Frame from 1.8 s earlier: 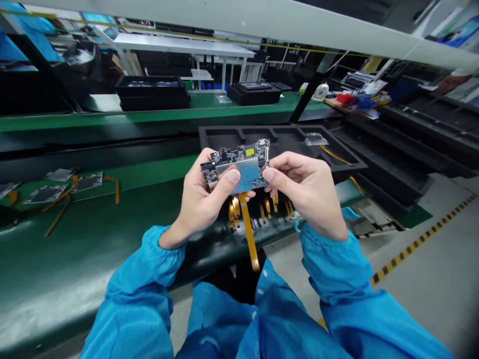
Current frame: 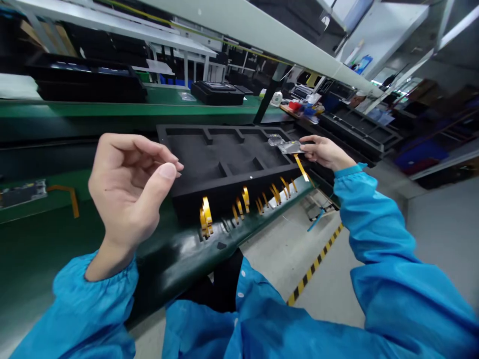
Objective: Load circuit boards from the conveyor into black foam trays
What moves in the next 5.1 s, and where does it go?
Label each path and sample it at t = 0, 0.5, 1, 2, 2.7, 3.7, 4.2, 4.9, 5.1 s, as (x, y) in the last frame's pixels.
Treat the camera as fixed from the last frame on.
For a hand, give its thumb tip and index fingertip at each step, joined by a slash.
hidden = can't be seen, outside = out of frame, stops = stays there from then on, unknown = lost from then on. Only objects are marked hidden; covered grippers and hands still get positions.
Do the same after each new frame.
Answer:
circuit board with orange ribbon cable: (290, 147) (292, 150) (292, 149) (292, 148) (291, 150) (281, 149) (289, 154) stops
circuit board with orange ribbon cable: (22, 193) (22, 193) (22, 193) (22, 193) (22, 193) (22, 193) (15, 178) (2, 152) (23, 129)
left hand: (178, 168)/(159, 153) (165, 163)/(141, 145) (174, 165)/(150, 149) (174, 164)/(161, 151) (177, 166)/(166, 154) (77, 165)/(65, 158) unknown
right hand: (298, 151)/(302, 140) (296, 153)/(297, 146) (295, 152)/(299, 145) (301, 151)/(302, 143) (293, 154)/(294, 150) (278, 149)/(281, 153) (268, 154)/(281, 150) (274, 138)/(276, 139) (225, 155)/(215, 150)

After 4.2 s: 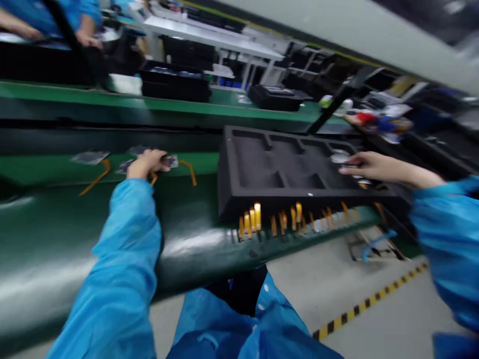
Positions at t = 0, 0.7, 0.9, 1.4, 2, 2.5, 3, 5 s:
circuit board with orange ribbon cable: (164, 157) (173, 146) (189, 130) (282, 218) (257, 201) (240, 194) (262, 215) (315, 153)
right hand: (326, 171)/(344, 169) (344, 155)/(346, 156) (303, 168)/(290, 161) (281, 190)/(254, 187) (308, 247)/(312, 237) (445, 280)/(310, 208) (268, 211)/(283, 206) (316, 156)/(333, 150)

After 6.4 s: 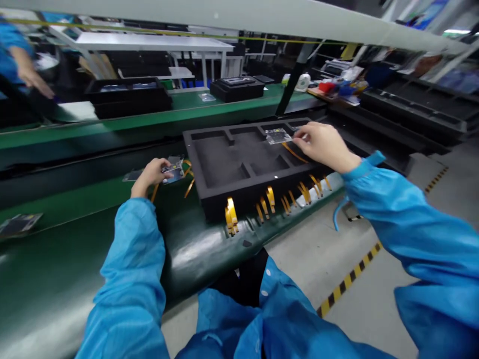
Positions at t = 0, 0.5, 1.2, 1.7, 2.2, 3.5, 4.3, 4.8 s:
circuit board with orange ribbon cable: (172, 174) (68, 161) hidden (269, 154) (300, 149) (293, 153) stops
circuit board with orange ribbon cable: (174, 161) (174, 161) (174, 161) (174, 161) (174, 161) hidden hidden (340, 248)
left hand: (173, 176)/(170, 169) (110, 147)/(92, 139) (201, 197)/(198, 165) (210, 237)/(224, 187) (169, 148)/(168, 151) unknown
right hand: (293, 141)/(292, 143) (203, 174)/(194, 163) (204, 180)/(230, 169) (292, 151)/(295, 149) (303, 152)/(312, 142) (295, 161)/(290, 159) (317, 222)/(314, 191) (355, 241)/(354, 245)

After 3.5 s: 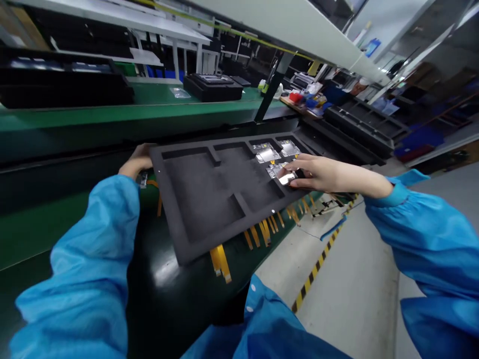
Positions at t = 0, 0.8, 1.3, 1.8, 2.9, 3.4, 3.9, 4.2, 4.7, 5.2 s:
circuit board with orange ribbon cable: hidden hidden (377, 315) (334, 254) (241, 158) (239, 162) stops
circuit board with orange ribbon cable: hidden hidden hidden hidden hidden hidden (176, 160) (130, 137) hidden outside
right hand: (286, 183)/(278, 178) (381, 354)/(377, 307) (364, 292)/(365, 299) (356, 240)/(352, 249) (245, 172)/(237, 162) (250, 177)/(235, 172) (266, 195)/(255, 197) (262, 193)/(256, 194) unknown

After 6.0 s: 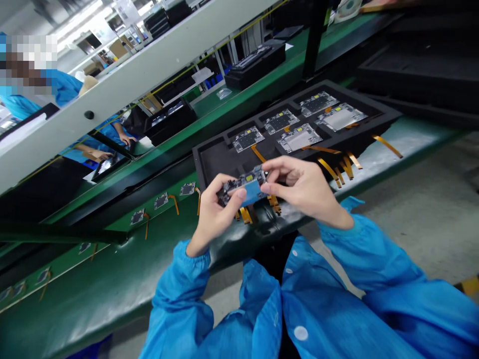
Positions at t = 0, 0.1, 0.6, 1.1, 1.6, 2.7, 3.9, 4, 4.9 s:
circuit board with orange ribbon cable: (244, 188) (248, 167) (256, 148) (257, 157) stops
circuit board with orange ribbon cable: (188, 188) (188, 188) (188, 188) (188, 188) (196, 184) (176, 270) (232, 219) (229, 213) (214, 157)
left hand: (251, 187)/(237, 189) (256, 166)/(240, 169) (264, 148)/(255, 143) (207, 147)/(205, 143) (196, 194)/(202, 179) (180, 266)/(177, 274) (236, 219)/(242, 221) (234, 214)/(236, 215) (209, 155)/(202, 153)
right hand: (251, 186)/(255, 172) (258, 171)/(260, 139) (264, 157)/(257, 148) (265, 163)/(263, 157) (266, 165)/(267, 156) (187, 251)/(186, 247) (253, 209)/(257, 209) (249, 204)/(254, 200) (240, 190)/(228, 190)

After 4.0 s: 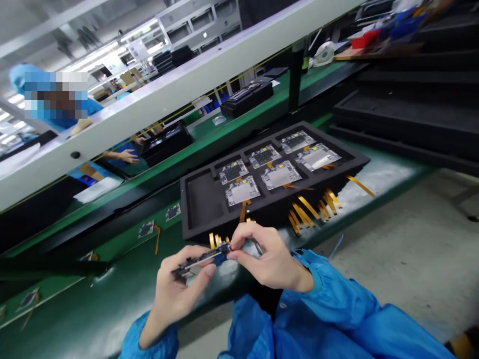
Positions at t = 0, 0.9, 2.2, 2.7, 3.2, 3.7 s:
circuit board with orange ribbon cable: (204, 261) (202, 187) stops
circuit board with orange ribbon cable: (173, 211) (173, 211) (178, 202) (98, 310) (155, 307) (184, 216)
left hand: (211, 260)/(212, 262) (197, 186)/(190, 182) (182, 206)/(181, 201) (123, 295)/(123, 292) (167, 309)/(172, 301) (201, 213)/(193, 202)
right hand: (225, 251)/(229, 248) (219, 231)/(206, 233) (200, 199)/(197, 197) (138, 281)/(134, 277) (184, 289)/(189, 300) (231, 263)/(226, 262)

